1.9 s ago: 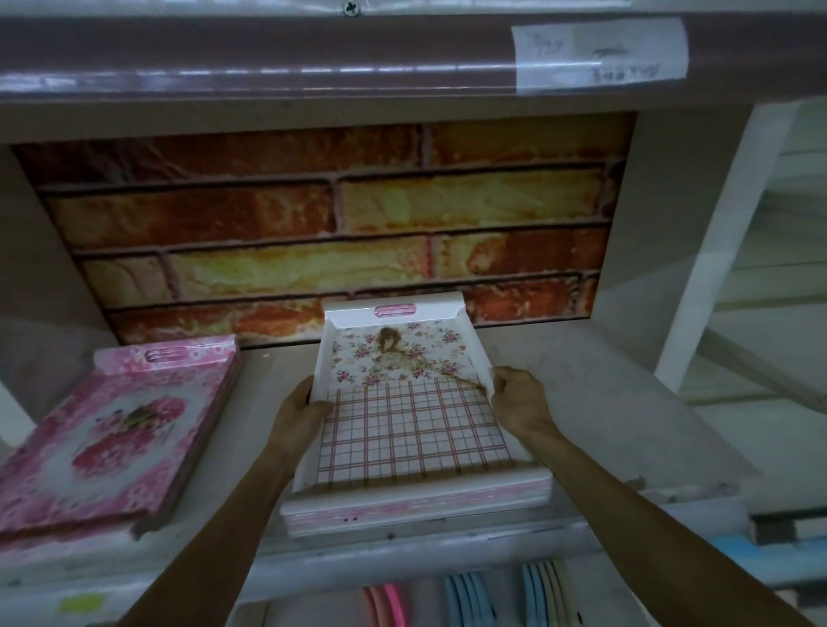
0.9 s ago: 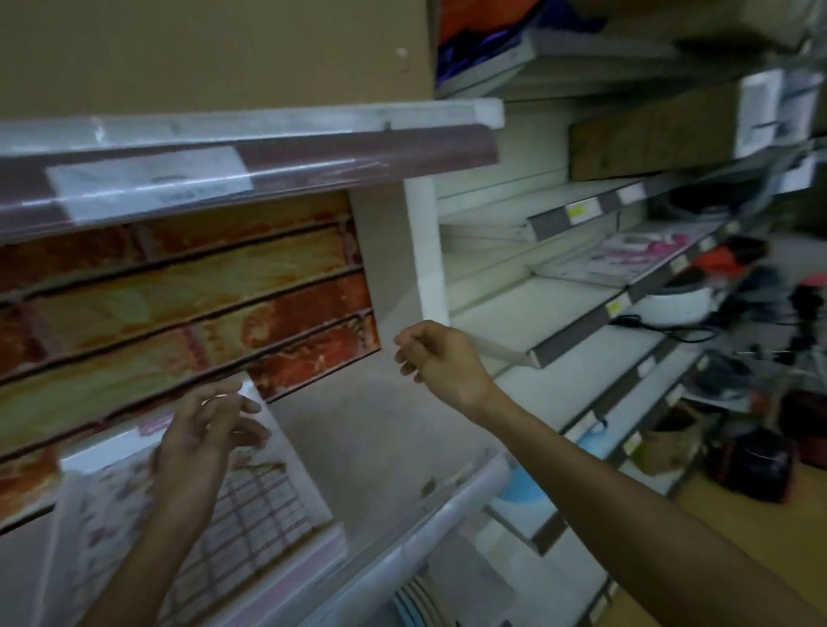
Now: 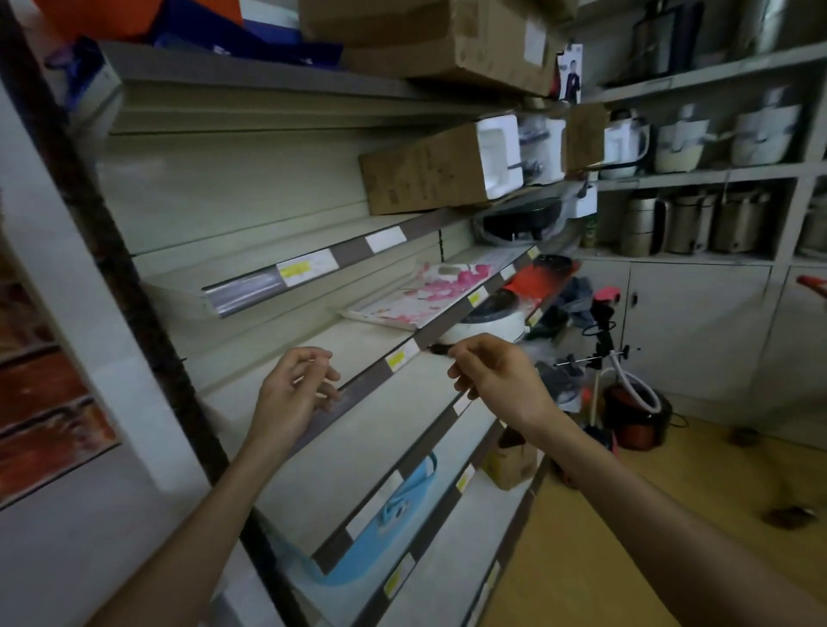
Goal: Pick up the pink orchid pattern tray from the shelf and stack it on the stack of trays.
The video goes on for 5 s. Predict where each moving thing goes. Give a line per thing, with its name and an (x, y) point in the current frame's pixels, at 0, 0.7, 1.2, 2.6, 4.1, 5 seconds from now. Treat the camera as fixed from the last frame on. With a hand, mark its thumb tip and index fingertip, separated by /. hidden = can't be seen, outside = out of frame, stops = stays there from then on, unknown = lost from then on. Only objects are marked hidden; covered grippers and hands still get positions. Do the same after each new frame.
white tray with pink orchids: (424, 293) (424, 293) (425, 286) (467, 306) (333, 588) outside
left hand: (321, 363)/(329, 362) (406, 324)/(410, 314) (408, 310)/(416, 311) (419, 291)/(423, 282) outside unknown
right hand: (461, 351)/(453, 358) (471, 294)/(466, 300) (465, 293)/(462, 302) (506, 273)/(499, 280) (368, 442)/(350, 466) outside

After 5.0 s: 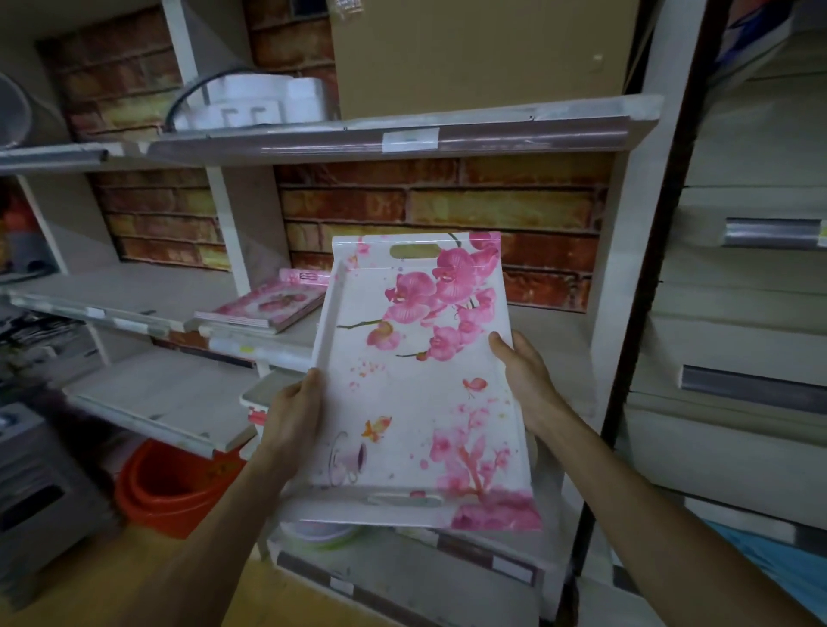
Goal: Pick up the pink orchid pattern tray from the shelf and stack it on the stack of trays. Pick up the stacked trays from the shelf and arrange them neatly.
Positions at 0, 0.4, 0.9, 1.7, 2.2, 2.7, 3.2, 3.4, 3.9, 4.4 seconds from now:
white tray with pink orchids: (413, 375) (396, 299) (402, 271) (405, 287) (405, 306) (406, 311) (412, 312) (395, 305) stops
left hand: (315, 368)/(335, 388) (321, 288)/(331, 303) (348, 264)/(347, 267) (357, 282)/(356, 287) (357, 296)/(358, 302) (360, 296)/(359, 297) (321, 275)/(328, 273) (295, 280)/(304, 279) (256, 326)/(265, 317) (251, 333)/(264, 323)
right hand: (492, 337)/(483, 330) (463, 284)/(460, 279) (456, 260)/(457, 256) (449, 282)/(452, 279) (453, 302)/(448, 308) (453, 308)/(453, 310) (441, 303)/(453, 301) (433, 297)/(428, 296) (344, 276)/(340, 278) (297, 289)/(294, 287)

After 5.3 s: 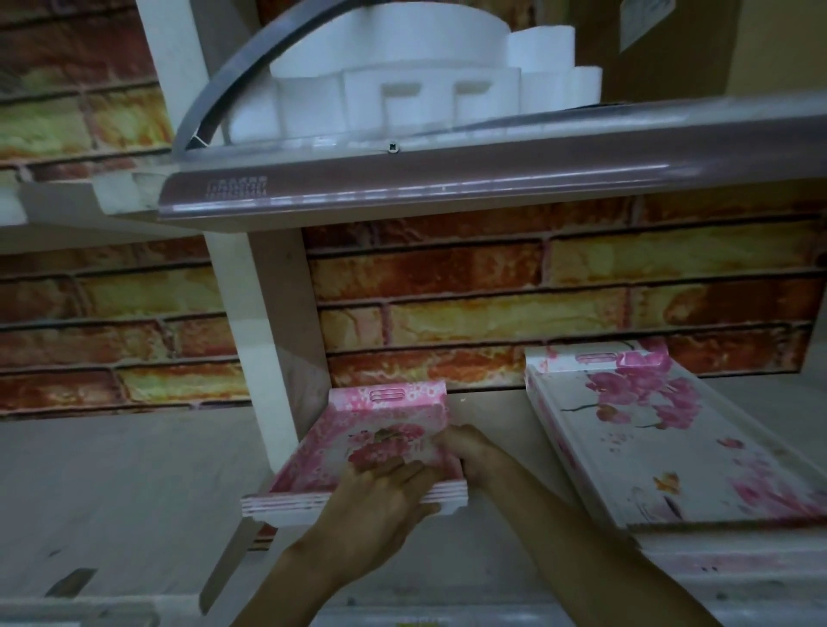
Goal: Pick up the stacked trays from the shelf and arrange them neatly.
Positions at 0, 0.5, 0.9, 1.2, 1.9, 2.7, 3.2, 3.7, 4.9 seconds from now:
white tray with pink orchids: (672, 442) (672, 442) (672, 442) (672, 442) (672, 442) (672, 442) (672, 442) (672, 442) (779, 525)
stack of pink peony trays: (372, 450) (407, 440) (495, 430) (569, 419) (655, 415) (661, 433) (667, 437) (673, 437) (678, 424)
left hand: (436, 508)/(441, 480) (469, 536)/(465, 502) (412, 416)/(403, 424) (495, 397)/(500, 427) (587, 384)/(581, 416) (586, 403)/(583, 438) (588, 403)/(585, 435) (596, 408)/(579, 416) (616, 385)/(611, 399)
right hand: (429, 449)/(423, 452) (467, 422)/(452, 412) (570, 385)/(562, 371) (665, 377)/(652, 364) (741, 380)/(738, 400) (725, 404)/(764, 430) (720, 407)/(750, 424) (773, 398)/(760, 424) (732, 405)/(703, 415)

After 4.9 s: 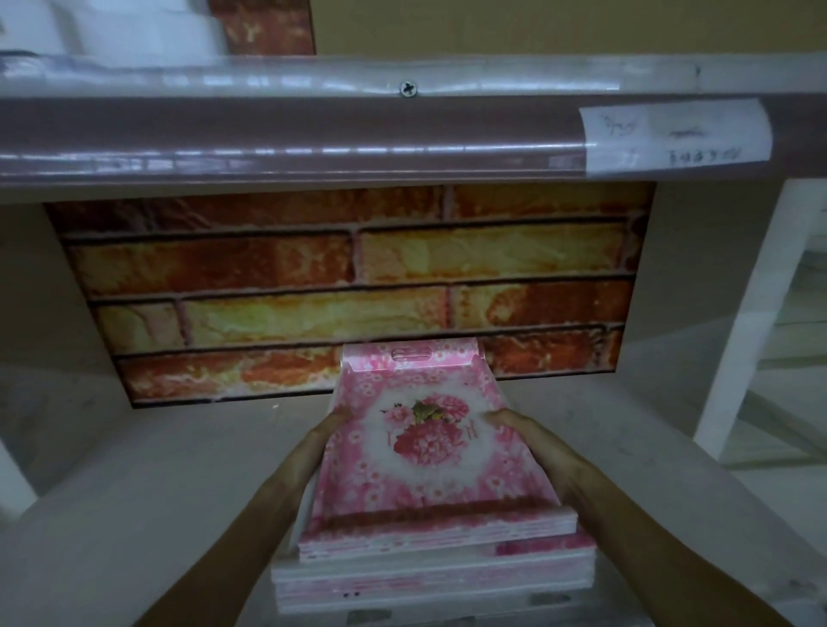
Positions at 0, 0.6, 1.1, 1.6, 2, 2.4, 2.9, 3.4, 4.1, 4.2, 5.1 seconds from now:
stack of white trays with plaid character tray: (434, 584) hidden hidden hidden hidden hidden hidden hidden outside outside outside
white tray with pink orchids: (491, 552) outside outside hidden hidden hidden outside outside outside outside outside
stack of pink peony trays: (428, 442) (395, 461) outside hidden hidden hidden outside outside outside outside outside
left hand: (362, 402)/(373, 414) (282, 428)/(291, 414) outside unknown
right hand: (480, 421)/(468, 428) (469, 417)/(463, 379) (310, 514)/(292, 447) outside unknown

